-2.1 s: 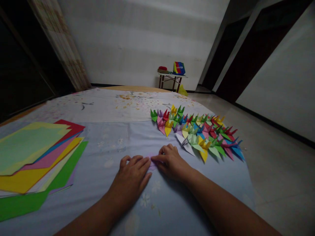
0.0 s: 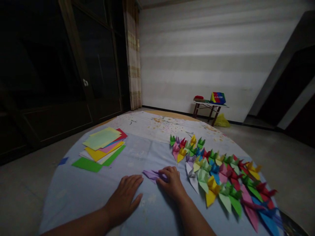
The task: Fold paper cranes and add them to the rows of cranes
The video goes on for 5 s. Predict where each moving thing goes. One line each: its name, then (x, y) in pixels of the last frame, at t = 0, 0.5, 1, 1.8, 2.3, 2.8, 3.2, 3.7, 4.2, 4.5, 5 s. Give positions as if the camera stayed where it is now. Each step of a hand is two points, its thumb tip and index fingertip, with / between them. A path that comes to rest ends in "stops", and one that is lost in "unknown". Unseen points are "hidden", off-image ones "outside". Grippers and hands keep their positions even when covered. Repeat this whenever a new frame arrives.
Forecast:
partly folded purple paper crane: (154, 176) (153, 176) (154, 175) (153, 175) (153, 175) (152, 175) (153, 175) (158, 175) (158, 175) (158, 174) (161, 170)
right hand: (158, 180)/(158, 173) (159, 180)/(158, 174) (158, 180)/(158, 174) (159, 180)/(158, 173) (158, 180)/(157, 174) (158, 180)/(157, 173) (159, 180)/(158, 174) (164, 175)/(164, 169) (163, 178)/(163, 172) (164, 178)/(163, 173) (164, 174)/(163, 174)

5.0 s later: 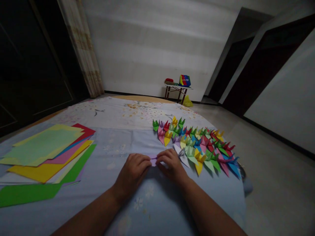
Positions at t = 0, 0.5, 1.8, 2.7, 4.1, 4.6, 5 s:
partly folded purple paper crane: (154, 161) (152, 168) (152, 166) (152, 166) (152, 167) (150, 170) (152, 170)
left hand: (149, 167)/(152, 167) (147, 175)/(149, 177) (150, 170)/(146, 174) (148, 171)/(147, 171) (151, 171)/(150, 167) (146, 166)/(153, 164) (149, 169)/(153, 165)
right hand: (157, 164)/(156, 165) (156, 176)/(153, 175) (154, 170)/(157, 172) (153, 169)/(159, 170) (156, 170)/(152, 169) (157, 174)/(152, 168) (152, 176)/(150, 170)

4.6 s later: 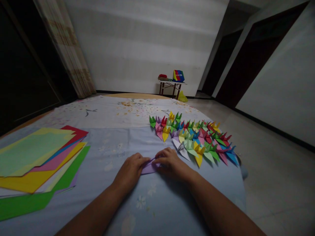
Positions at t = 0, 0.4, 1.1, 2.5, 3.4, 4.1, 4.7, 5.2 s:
left hand: (146, 164)/(153, 161) (149, 166)/(153, 162) (151, 167)/(154, 167) (149, 168)/(146, 172) (149, 169)/(145, 172) (148, 169)/(145, 171) (149, 169)/(145, 171) (146, 171)/(144, 168)
right hand: (158, 170)/(152, 164) (154, 173)/(151, 167) (153, 166)/(154, 166) (153, 170)/(155, 168) (153, 168)/(155, 168) (154, 167)/(156, 167) (151, 167)/(155, 166) (158, 167)/(161, 165)

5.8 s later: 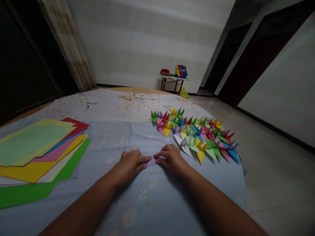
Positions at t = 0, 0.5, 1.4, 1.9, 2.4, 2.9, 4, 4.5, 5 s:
partly folded purple paper crane: (152, 161) (150, 162) (150, 146) (153, 151) (154, 151) (153, 148) (154, 147) (151, 148) (155, 147)
left hand: (147, 165)/(153, 157) (149, 158)/(148, 156) (150, 148)/(144, 149) (154, 154)/(152, 153) (153, 151)/(152, 151) (154, 151)/(152, 152) (155, 152)/(154, 155) (151, 152)/(150, 156) (156, 155)/(157, 154)
right hand: (156, 162)/(154, 156) (156, 160)/(152, 157) (158, 149)/(159, 148) (157, 150)/(158, 153) (158, 150)/(159, 151) (158, 149)/(157, 148) (158, 150)/(156, 148) (156, 154)/(153, 150) (159, 151)/(157, 150)

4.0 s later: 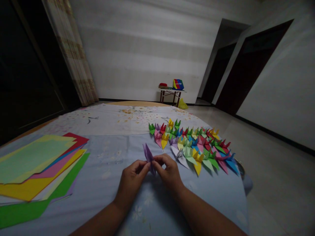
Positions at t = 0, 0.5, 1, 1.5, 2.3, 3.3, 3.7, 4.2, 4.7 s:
left hand: (151, 165)/(150, 168) (147, 165)/(146, 169) (151, 167)/(153, 166) (152, 169)/(153, 168) (150, 166)/(152, 165) (150, 164)/(151, 164) (151, 166)/(150, 165) (154, 171)/(153, 167) (150, 164)/(146, 155)
right hand: (154, 163)/(152, 160) (151, 167)/(148, 162) (155, 164)/(152, 162) (155, 163)/(153, 163) (156, 163)/(156, 163) stops

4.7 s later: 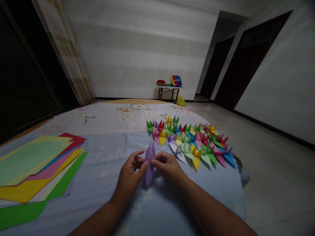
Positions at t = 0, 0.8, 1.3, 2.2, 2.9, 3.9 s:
partly folded purple paper crane: (150, 163) (151, 176) stops
left hand: (148, 162)/(144, 152) (150, 172)/(151, 171) (150, 177)/(155, 173) (150, 179)/(155, 174) (149, 187)/(156, 175) (147, 209)/(156, 173)
right hand: (152, 162)/(155, 162) (154, 170)/(153, 162) (152, 170)/(152, 169) (154, 169)/(149, 165) (152, 164)/(151, 155) (155, 185)/(151, 182)

